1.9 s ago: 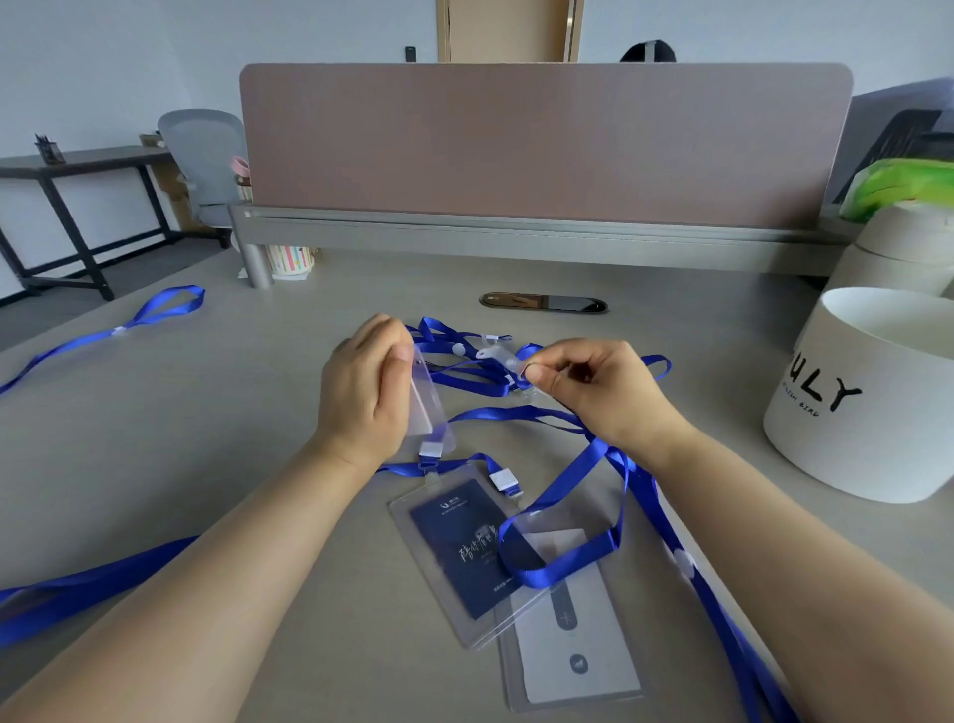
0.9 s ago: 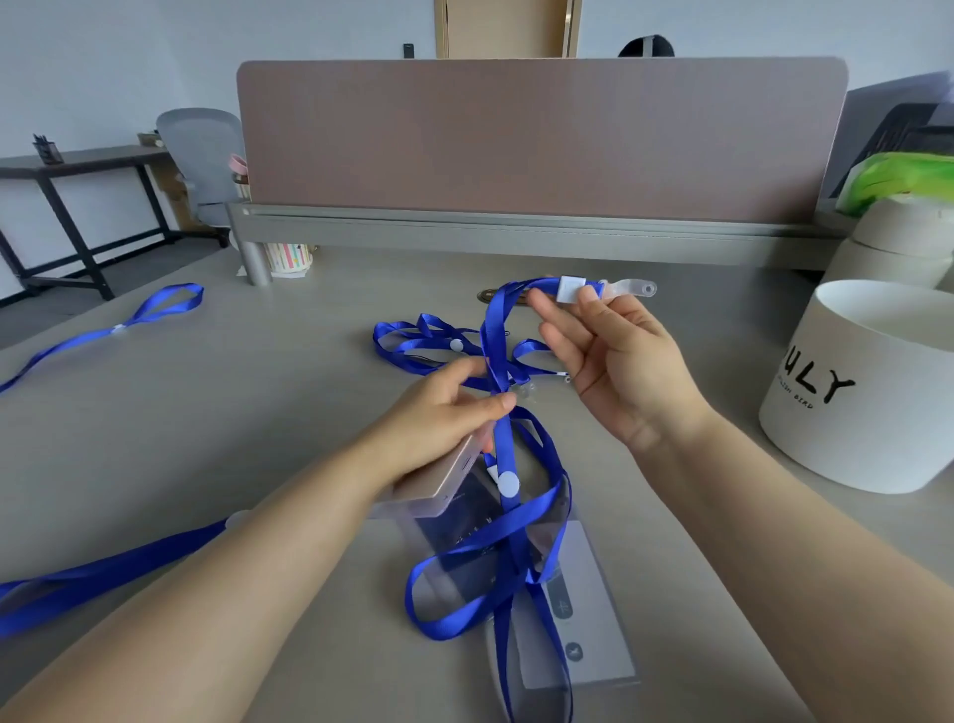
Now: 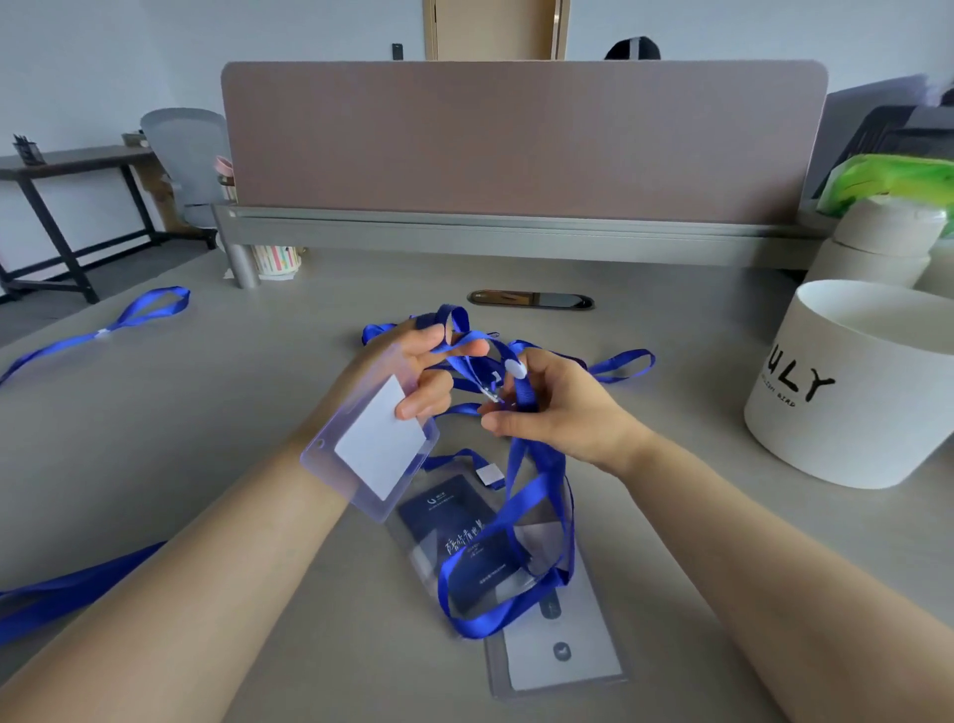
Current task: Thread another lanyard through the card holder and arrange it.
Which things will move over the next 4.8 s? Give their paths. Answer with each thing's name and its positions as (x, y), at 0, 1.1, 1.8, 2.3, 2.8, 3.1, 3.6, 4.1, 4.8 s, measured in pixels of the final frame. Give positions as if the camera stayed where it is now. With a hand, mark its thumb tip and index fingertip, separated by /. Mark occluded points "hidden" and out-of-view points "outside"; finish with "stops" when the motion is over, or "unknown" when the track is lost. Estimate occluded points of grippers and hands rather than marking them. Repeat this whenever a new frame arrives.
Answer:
clear card holder with blank white card: (373, 440) (650, 362) (605, 347) (456, 372) (468, 384) stops
blue lanyard with white clip: (492, 370) (912, 204) hidden hidden hidden hidden hidden hidden hidden
blue lanyard with white clip: (614, 365) (614, 365) (614, 365) (546, 362) (535, 363) (530, 355) (537, 361) (536, 365) (536, 384)
left hand: (458, 335)/(472, 357) (652, 246)/(635, 311) (620, 276)/(618, 297) (470, 326)/(455, 345) (486, 354)/(471, 367) (493, 392)/(474, 362) (502, 400)/(473, 366) (497, 397)/(478, 366) (499, 380)/(479, 377)
right hand: (483, 425)/(505, 399) outside (759, 330)/(743, 331) (573, 373)/(571, 365) (566, 383)/(558, 375) (544, 376)/(541, 374) (522, 377)/(515, 370) (513, 383)/(503, 377) (506, 389)/(515, 361)

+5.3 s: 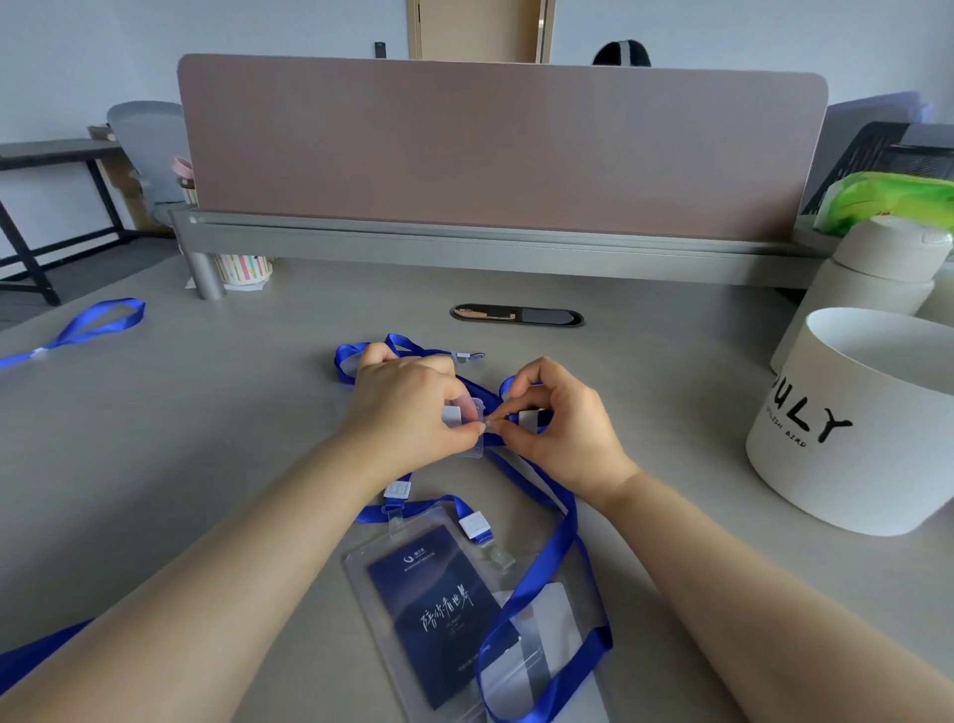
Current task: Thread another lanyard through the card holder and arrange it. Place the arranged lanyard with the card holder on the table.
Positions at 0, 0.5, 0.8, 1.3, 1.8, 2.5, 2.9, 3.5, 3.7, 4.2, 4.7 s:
clear card holder with blank white card: (453, 417) (455, 411) (454, 410) (457, 412) (450, 429) (182, 464) outside outside outside outside outside
blue lanyard with white clip: (525, 416) (523, 410) (522, 412) (520, 412) (525, 416) (396, 352) (92, 319) (125, 431) (121, 430) (137, 416) (136, 413)
left hand: (489, 407)/(476, 409) (473, 399)/(472, 412) (474, 406)/(471, 422) (476, 407)/(472, 427) (488, 414)/(483, 417) (280, 377)/(293, 382) outside outside outside outside outside
right hand: (494, 425)/(514, 400) (491, 414)/(516, 395) (489, 418)/(512, 397) (492, 413)/(515, 395) (491, 419)/(490, 403) (401, 312)/(444, 353) (110, 248)/(175, 285) outside outside outside/(41, 462) (63, 423)/(56, 430)

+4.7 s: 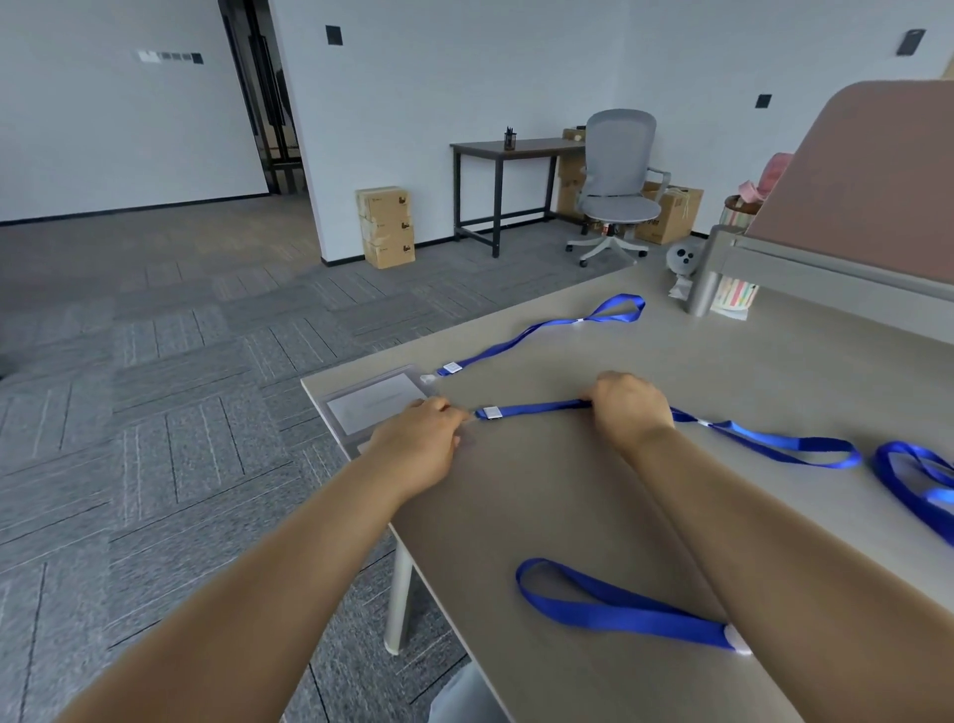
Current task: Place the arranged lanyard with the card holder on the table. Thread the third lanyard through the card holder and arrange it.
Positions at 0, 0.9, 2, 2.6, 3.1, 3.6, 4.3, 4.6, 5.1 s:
clear card holder with blank white card: (367, 446) (418, 443) (418, 443) (418, 443) (418, 443) (418, 443) (418, 443) (418, 443) hidden
blue lanyard with white clip: (674, 416) (652, 390) (603, 355) (594, 354) (580, 364) stops
left hand: (455, 429)/(468, 407) (591, 391)/(602, 378) (560, 363)/(590, 361) (545, 363)/(571, 356) (562, 418)/(565, 411) (768, 597)/(766, 593) outside outside outside
right hand: (617, 397)/(601, 396) (699, 400)/(684, 405) (624, 344)/(624, 337) (637, 339)/(628, 339) (665, 403)/(647, 402) (908, 584)/(865, 566) outside outside outside

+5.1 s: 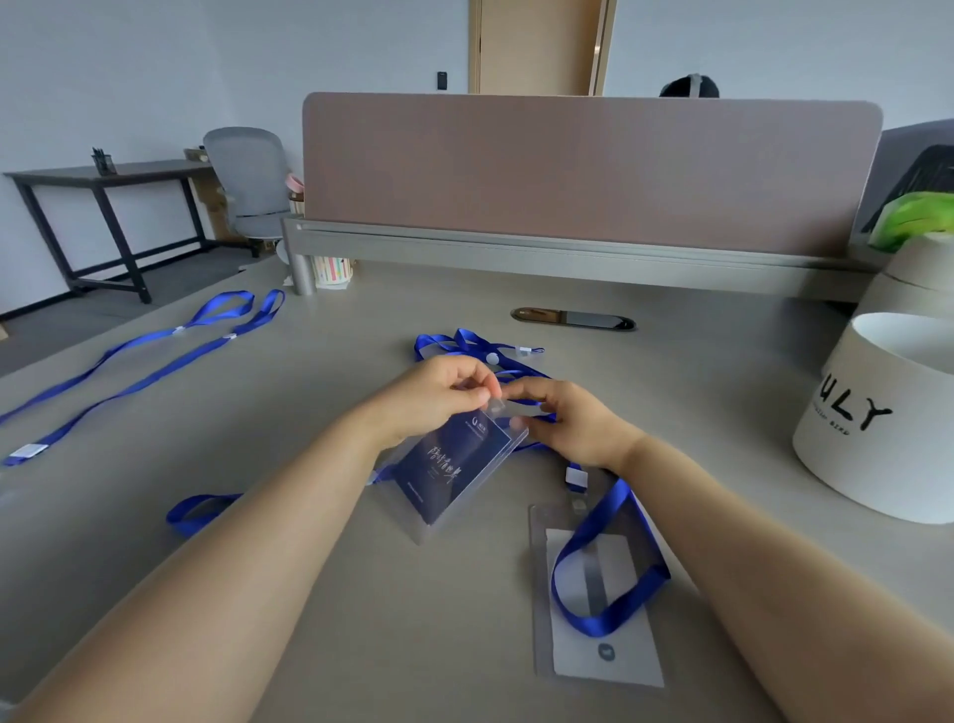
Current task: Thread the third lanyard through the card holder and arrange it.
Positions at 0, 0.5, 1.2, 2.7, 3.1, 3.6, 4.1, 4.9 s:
clear card holder with navy card: (452, 462) (435, 474) (420, 473) (454, 453) (462, 452) (456, 453) (457, 448) (426, 445)
blue lanyard with white clip: (608, 514) (608, 522) (618, 528) (617, 531) (616, 532) (616, 534) (619, 533) (668, 502)
left hand: (486, 392)/(501, 399) (494, 414)/(476, 393) (488, 428)/(478, 421) (487, 410)/(495, 417) (481, 419)/(495, 407) (479, 422)/(495, 411) (474, 417)/(480, 432) (469, 348)/(490, 379)
right hand: (512, 424)/(487, 402) (494, 434)/(468, 416) (515, 425)/(495, 432) (504, 416)/(493, 421) (506, 422)/(492, 428) (506, 424)/(492, 427) (510, 413)/(498, 424) (572, 337)/(565, 346)

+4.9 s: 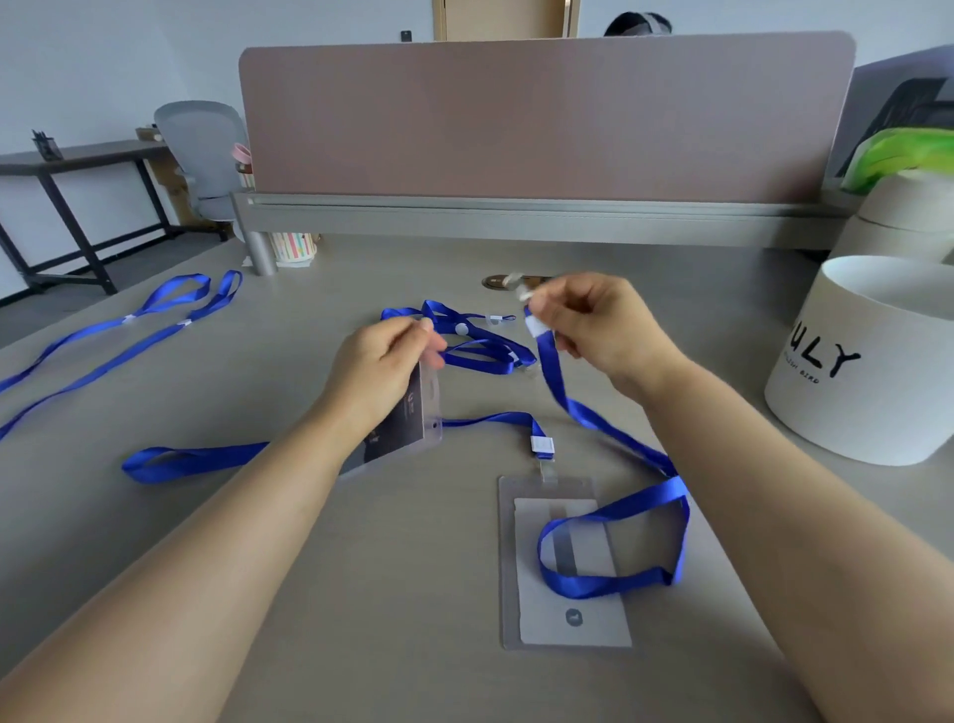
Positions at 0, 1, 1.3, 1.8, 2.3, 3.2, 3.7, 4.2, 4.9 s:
clear card holder with navy card: (396, 422) (541, 335) (595, 329) (681, 357) (699, 358) (447, 378) (399, 405) (405, 409) (392, 393)
blue lanyard with white clip: (634, 462) (657, 367) (733, 293) (905, 255) (875, 273) hidden hidden hidden hidden
blue lanyard with white clip: (470, 347) (470, 347) (470, 347) (470, 347) (470, 347) (470, 347) (470, 347) (455, 336) (444, 339)
left hand: (426, 317)/(449, 347) (602, 256)/(632, 261) (643, 250)/(652, 255) (752, 259)/(721, 273) (770, 259)/(729, 302) (489, 288)/(447, 322) (435, 327)/(396, 363) (424, 342)/(406, 371) (418, 354)/(396, 350)
right hand: (532, 299)/(525, 308) (628, 376)/(618, 358) (740, 294)/(741, 291) outside/(941, 207) (908, 257)/(910, 247) (596, 341)/(571, 338) (522, 348)/(535, 339) (515, 346)/(518, 331) (458, 337)/(474, 310)

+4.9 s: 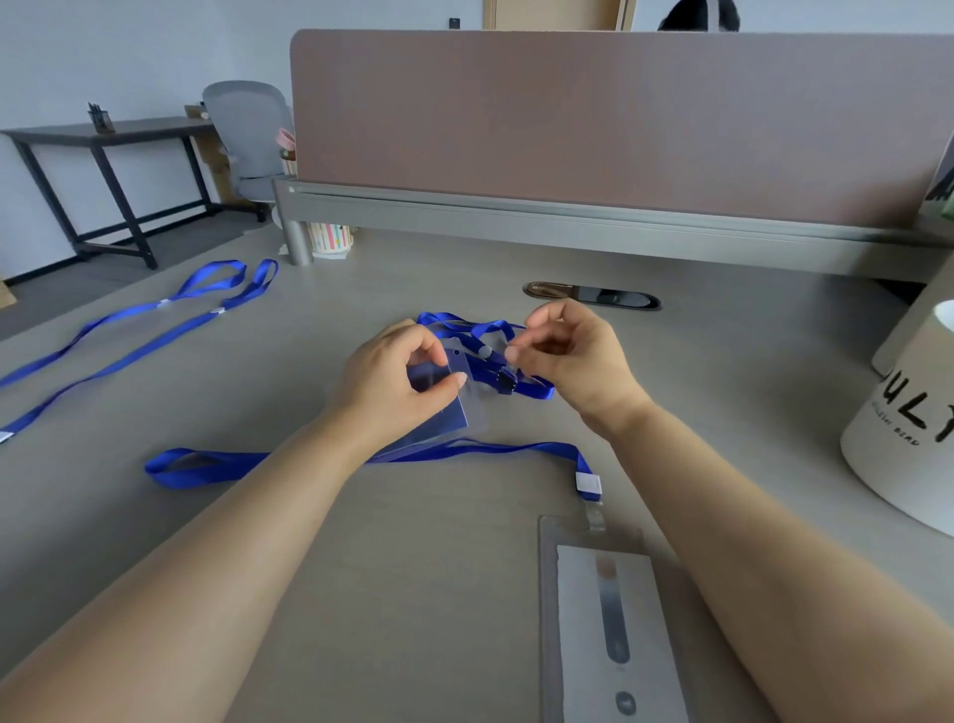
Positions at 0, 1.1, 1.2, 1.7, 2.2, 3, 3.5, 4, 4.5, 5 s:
clear card holder with navy card: (429, 413) (411, 438) (412, 428) (425, 420) (432, 401) (429, 411) (418, 416) (418, 408) (417, 411) (395, 419)
blue lanyard with white clip: (499, 370) (506, 390) (499, 383) (488, 378) (488, 392) (490, 399) (487, 398) (472, 393) (467, 395) (464, 389)
left hand: (459, 372)/(438, 368) (460, 353)/(444, 362) (439, 335)/(407, 358) (449, 377)/(433, 379) (472, 418)/(437, 378) (462, 400)/(445, 386) (468, 396)/(447, 382) (459, 387)/(456, 388) (453, 379)/(449, 393) (448, 381)/(444, 389)
right hand: (504, 357)/(525, 330) (497, 372)/(475, 372) (518, 367)/(485, 376) (488, 389)/(480, 388) (485, 389)/(472, 388) (484, 391)/(479, 373) (467, 393)/(466, 381) (465, 390)/(463, 380) (465, 388)/(461, 377) (462, 379)/(466, 359)

